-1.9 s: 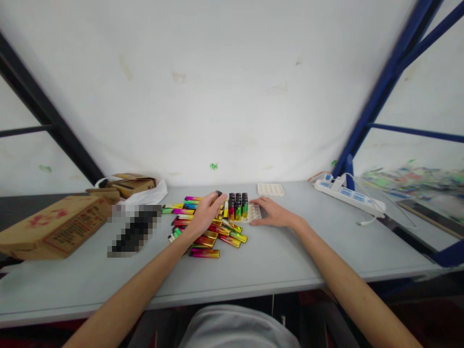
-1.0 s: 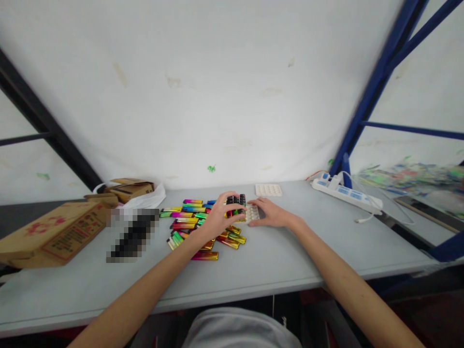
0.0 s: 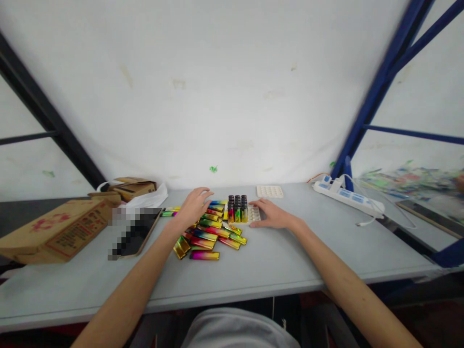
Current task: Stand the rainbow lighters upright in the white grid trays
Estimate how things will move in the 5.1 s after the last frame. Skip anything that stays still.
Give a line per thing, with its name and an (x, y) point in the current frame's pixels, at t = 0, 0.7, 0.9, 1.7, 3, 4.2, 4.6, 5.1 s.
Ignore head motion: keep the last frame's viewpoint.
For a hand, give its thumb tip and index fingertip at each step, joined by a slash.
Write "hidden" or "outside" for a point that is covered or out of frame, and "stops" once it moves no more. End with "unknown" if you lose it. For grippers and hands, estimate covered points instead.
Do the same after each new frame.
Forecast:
blue-gold rainbow lighter: hidden (213, 193) (212, 182) (208, 189) (211, 196) (242, 184) (245, 185) (243, 182)
left hand: (212, 199)/(215, 194) (212, 195)/(215, 192) (210, 184)/(208, 182) (216, 182)/(212, 195) (221, 191)/(214, 201) (249, 170)/(248, 181) (255, 171)/(251, 180) (258, 177)/(250, 179)

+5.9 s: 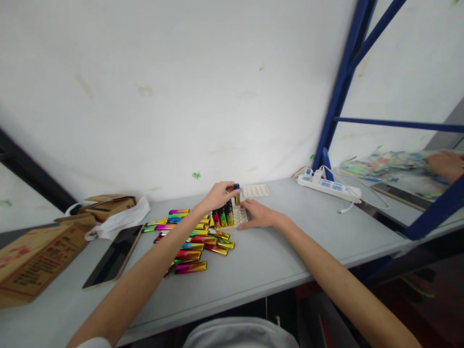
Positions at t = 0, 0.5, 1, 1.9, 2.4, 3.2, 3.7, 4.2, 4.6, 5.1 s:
blue-gold rainbow lighter: (237, 194) (236, 204) (233, 204) (233, 204) (233, 204) (233, 204) (233, 204) (233, 204) hidden hidden
deep blue rainbow lighter: hidden hidden hidden hidden (192, 207) (184, 202) (183, 209) (219, 194) (229, 203) (229, 205)
left hand: (242, 190)/(238, 195) (240, 204)/(240, 206) (235, 190)/(234, 196) (191, 215)/(196, 212) (191, 209)/(191, 206) (191, 197)/(192, 203) (185, 202)/(183, 213) (221, 193)/(223, 192) (232, 202)/(235, 202) (232, 208)/(234, 208)

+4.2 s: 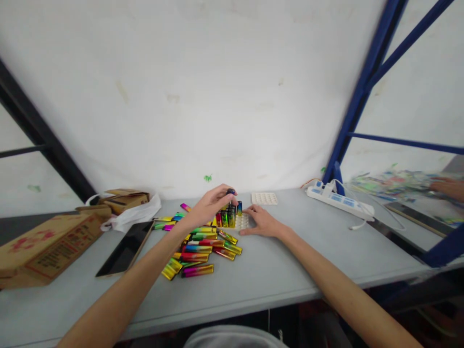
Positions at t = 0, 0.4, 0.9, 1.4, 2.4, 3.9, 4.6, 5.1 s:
deep blue rainbow lighter: (232, 198) (239, 208) (238, 210) (241, 215) (239, 211) (240, 211) (240, 211) hidden
magenta rainbow lighter: (186, 208) (186, 208) (186, 208) (186, 208) (186, 208) (204, 207) (206, 212) (243, 212)
left hand: (235, 198)/(236, 197) (242, 208)/(244, 208) (241, 214)/(243, 213) (246, 210)/(243, 210) (244, 208)/(247, 209) (205, 193)/(213, 205) (207, 200)/(210, 213) (246, 205)/(245, 205)

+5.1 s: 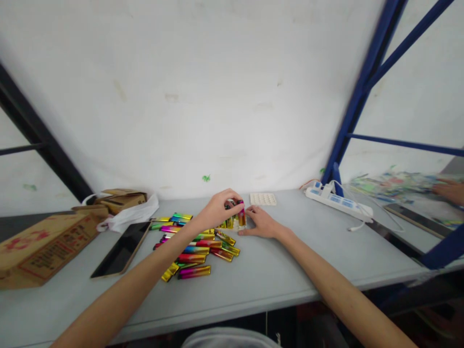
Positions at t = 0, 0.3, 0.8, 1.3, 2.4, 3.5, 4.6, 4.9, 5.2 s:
green-gold rainbow lighter: (160, 219) (160, 219) (160, 219) (159, 221) (197, 202) (218, 208) (237, 217) stops
left hand: (244, 205)/(242, 205) (239, 211)/(240, 210) (233, 206)/(237, 194) (164, 223)/(158, 222) (209, 196)/(202, 208) (226, 201)/(222, 211) (229, 208)/(230, 199) (194, 232)/(193, 233) (198, 237)/(196, 234)

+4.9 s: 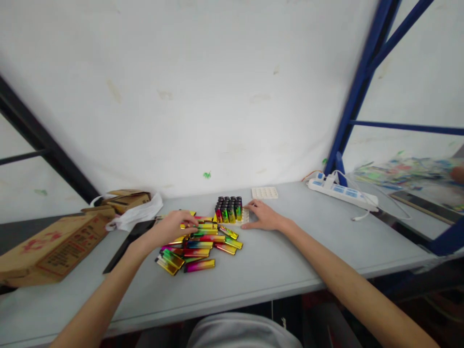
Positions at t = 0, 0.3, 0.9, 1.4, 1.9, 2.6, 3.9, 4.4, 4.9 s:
green-gold rainbow lighter: hidden (194, 227) (199, 197) (198, 206) (206, 207) (215, 202) (238, 215) stops
left hand: (198, 228)/(197, 228) (202, 232)/(200, 229) (204, 189)/(204, 191) (206, 204)/(201, 213) (215, 201)/(210, 213) (223, 196)/(217, 201) (236, 208)/(237, 194) (180, 213)/(184, 208) (188, 209)/(184, 207)

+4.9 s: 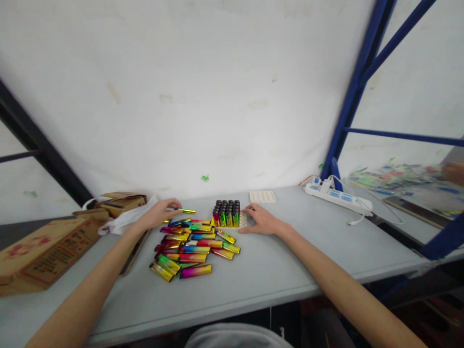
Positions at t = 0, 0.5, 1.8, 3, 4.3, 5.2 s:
green-gold rainbow lighter: (186, 211) (195, 199) (234, 190) (243, 207) stops
gold rainbow lighter: hidden hidden hidden hidden (196, 226) (187, 210)
left hand: (185, 213)/(181, 210) (196, 181)/(198, 188) (242, 184)/(240, 190) (242, 205)/(247, 205) (195, 231)/(198, 223) (189, 202)/(190, 203)

